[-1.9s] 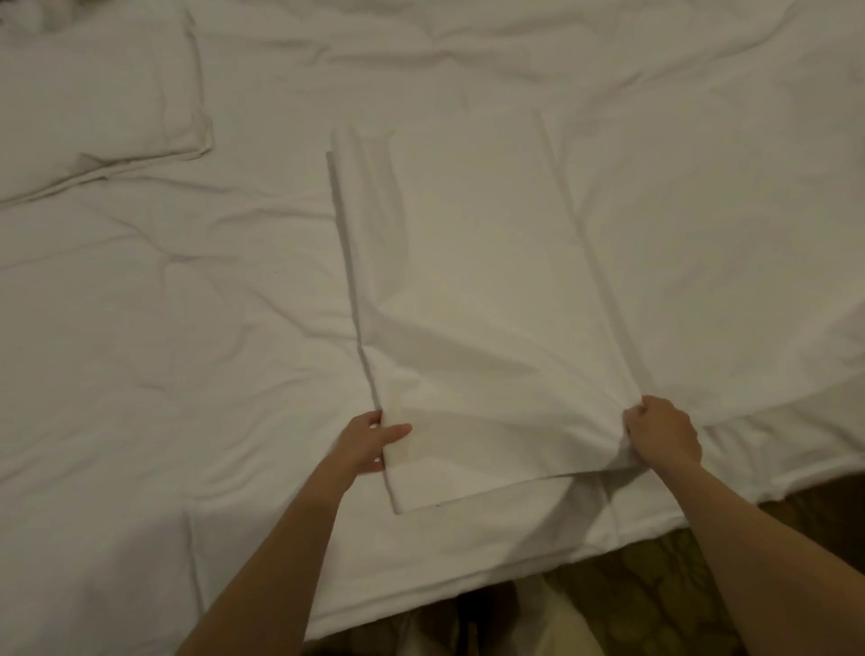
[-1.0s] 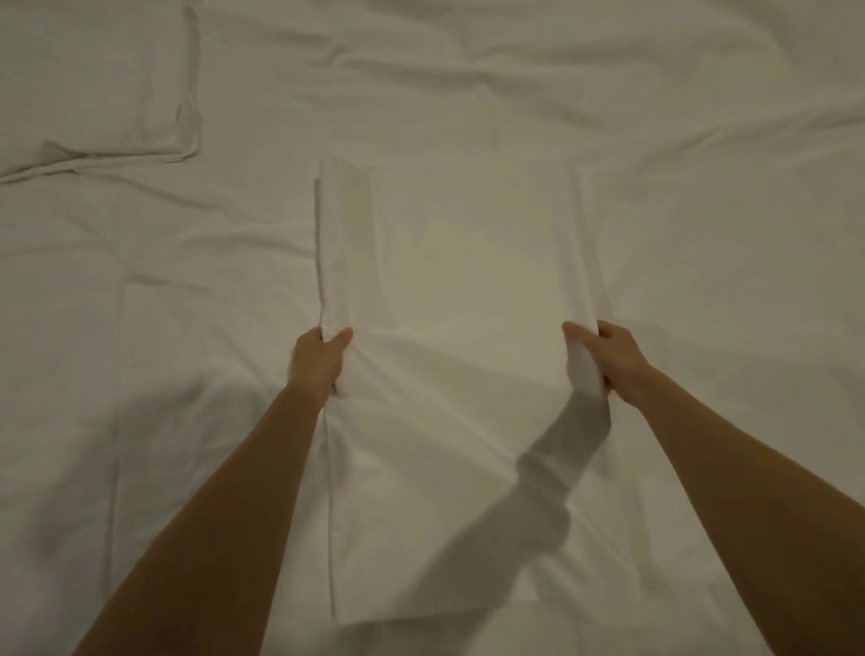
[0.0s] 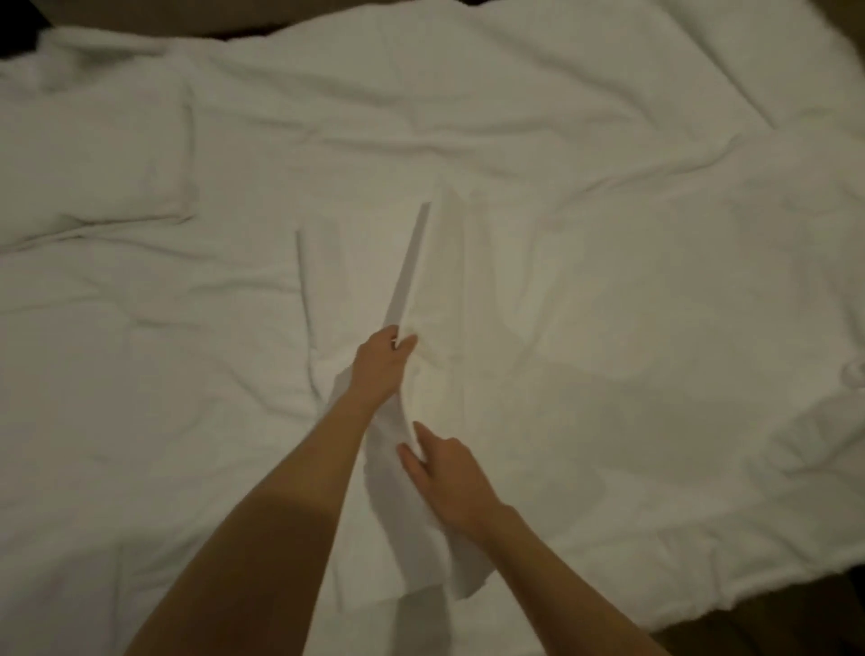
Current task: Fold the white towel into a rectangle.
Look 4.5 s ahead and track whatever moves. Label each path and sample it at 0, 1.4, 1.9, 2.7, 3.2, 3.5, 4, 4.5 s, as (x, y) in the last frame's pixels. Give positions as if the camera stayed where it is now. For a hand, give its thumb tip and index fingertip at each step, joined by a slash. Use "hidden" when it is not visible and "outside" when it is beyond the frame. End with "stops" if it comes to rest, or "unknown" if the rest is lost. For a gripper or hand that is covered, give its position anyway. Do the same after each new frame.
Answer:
long white towel: (527, 379) (365, 463) (466, 392) (493, 394) (485, 391) (475, 389) (466, 391) (469, 373)
left hand: (413, 335)/(409, 340) (309, 328)/(307, 282) (408, 430)/(386, 398) (350, 507)/(345, 505) (351, 553)/(349, 540) (325, 358)/(323, 370) (318, 293)/(311, 300) (354, 365)/(338, 384)
right hand: (399, 442)/(404, 427) (315, 307)/(285, 340) (510, 373)/(510, 382) (562, 442)/(569, 490) (545, 458)/(566, 492) (488, 275)/(494, 298) (485, 227)/(484, 237) (503, 335)/(517, 349)

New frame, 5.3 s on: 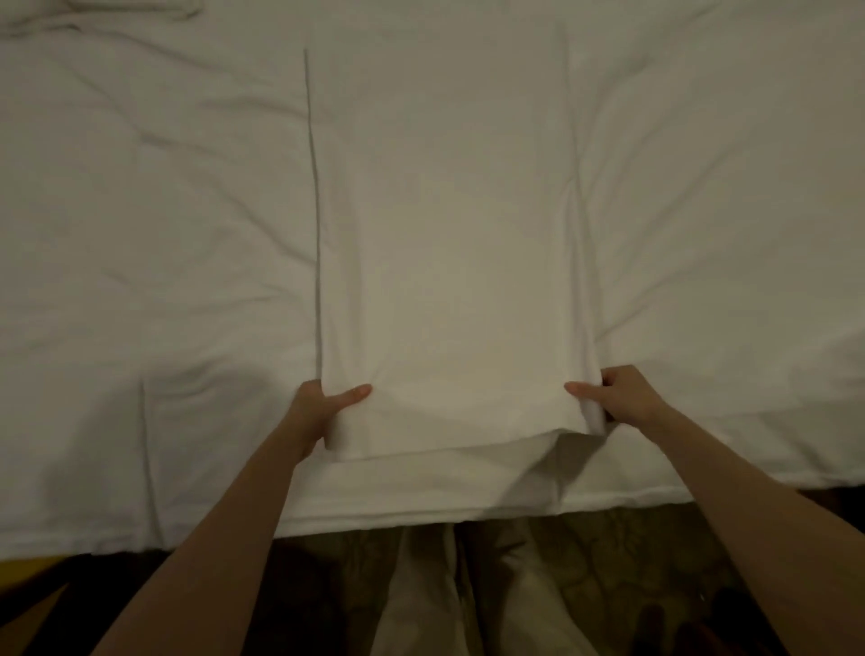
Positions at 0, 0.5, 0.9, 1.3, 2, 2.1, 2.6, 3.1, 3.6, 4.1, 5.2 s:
long white towel: (514, 243) (521, 253) (510, 258) (484, 272) (228, 298) (238, 297) (392, 260) (471, 243) (542, 212) (648, 227) (856, 240)
left hand: (371, 392)/(358, 388) (365, 340)/(353, 325) (349, 321)/(356, 324) (297, 354)/(304, 346) outside/(4, 407) outside (282, 350)/(263, 314) (569, 399)/(559, 356) (704, 367)/(692, 348) (753, 285)/(764, 296) outside/(852, 372)
right hand: (563, 387)/(577, 395) (477, 355)/(506, 315) (335, 268)/(350, 247) (286, 269)/(289, 267) outside outside (293, 357)/(305, 324) (603, 369)/(597, 360) (800, 343)/(808, 339) outside outside

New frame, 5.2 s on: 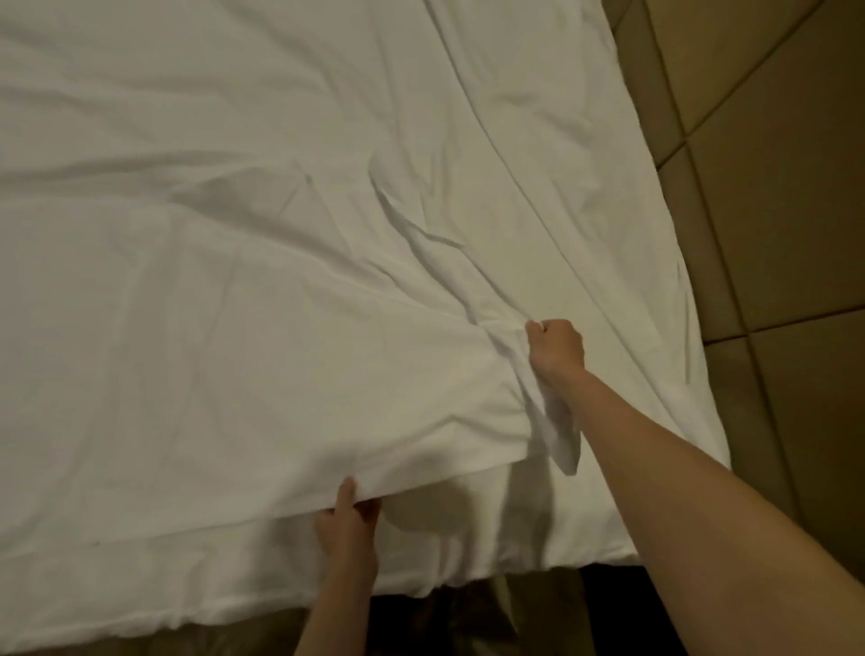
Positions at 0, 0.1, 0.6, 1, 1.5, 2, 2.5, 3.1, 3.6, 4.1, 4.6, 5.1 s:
long white towel: (230, 365) (230, 362) (226, 366) (224, 366) (216, 359) (256, 352) (250, 340) (234, 345) (286, 404) (300, 405) (294, 393) (299, 385)
left hand: (352, 480)/(348, 478) (353, 476)/(354, 472) (425, 473)/(435, 480) (427, 492)/(427, 491) (425, 328)/(433, 341) (443, 211)/(428, 213) (497, 150)/(503, 140) (418, 196)/(411, 174) (250, 245)/(216, 224) (212, 290)/(174, 269) (180, 196)/(178, 199) (248, 218)/(223, 198)
right hand: (537, 322)/(537, 347) (534, 326)/(532, 353) (544, 349)/(556, 368) (510, 336)/(525, 348) (427, 271)/(468, 229) (551, 185)/(537, 199) (492, 180)/(515, 163) (531, 155)/(543, 154) (352, 214)/(348, 203) (242, 222)/(235, 195) (302, 170)/(324, 173) (319, 149)/(332, 148)

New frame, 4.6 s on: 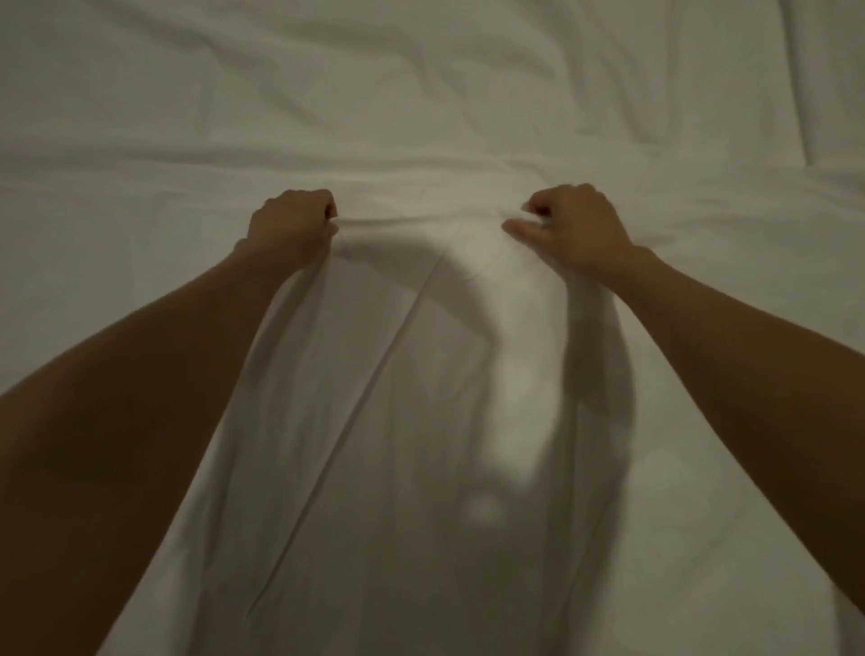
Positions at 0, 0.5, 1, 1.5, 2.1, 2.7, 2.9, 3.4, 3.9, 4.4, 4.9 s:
long white towel: (392, 419) (400, 412) (376, 395) (398, 368) (406, 353) (404, 368) (385, 409) (385, 409) (385, 409) (341, 420) (370, 418)
left hand: (331, 216)/(326, 216) (414, 266)/(382, 225) (580, 476)/(546, 405) outside/(719, 609) outside outside outside (376, 396)/(350, 352) (281, 254)/(239, 221) (175, 195)/(165, 191) (412, 344)/(393, 300)
right hand: (506, 215)/(530, 215) (533, 179)/(548, 175) (720, 245)/(773, 214) outside outside outside outside (426, 425)/(411, 396) (420, 219)/(442, 172) (427, 225)/(448, 182) (428, 225)/(450, 179)

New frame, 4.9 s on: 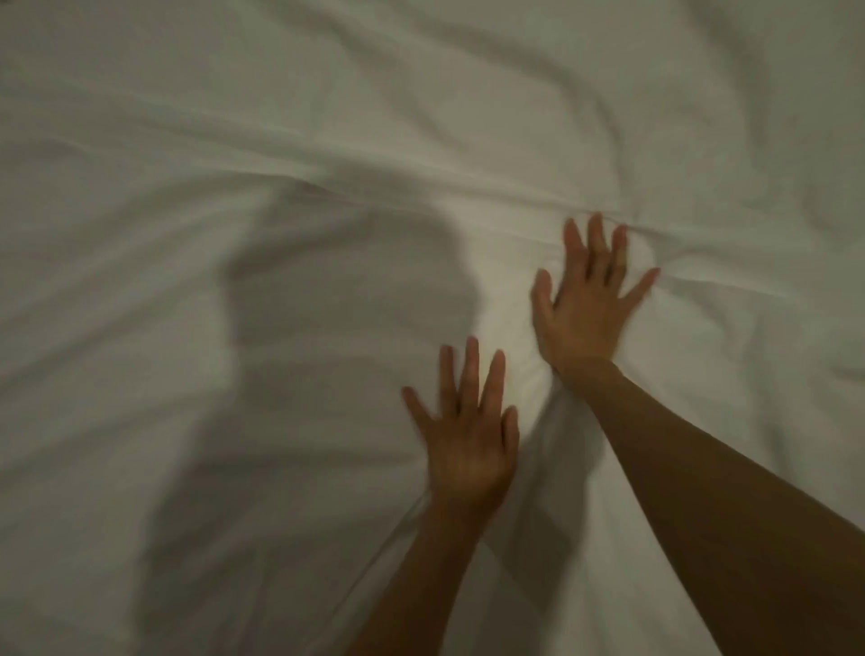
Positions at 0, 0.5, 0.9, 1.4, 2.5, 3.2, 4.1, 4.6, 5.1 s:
long white towel: (378, 433) (378, 433) (739, 572) (759, 596) (627, 598) (588, 536) (550, 494) (526, 459) (510, 442)
left hand: (507, 405)/(491, 351) (659, 439)/(621, 374) outside/(838, 474) outside/(823, 477) outside outside outside outside outside
right hand: (544, 274)/(574, 226) (761, 382)/(767, 326) outside outside outside outside outside outside outside

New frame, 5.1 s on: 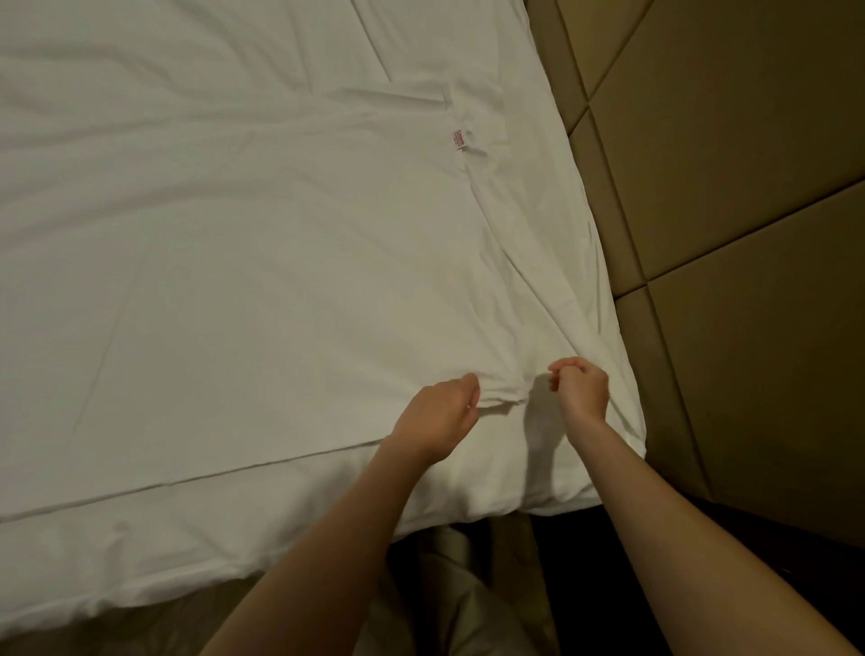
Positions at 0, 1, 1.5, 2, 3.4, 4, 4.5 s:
long white towel: (230, 298) outside outside outside outside outside outside
left hand: (468, 398)/(469, 402) outside unknown
right hand: (557, 374)/(542, 369) outside unknown

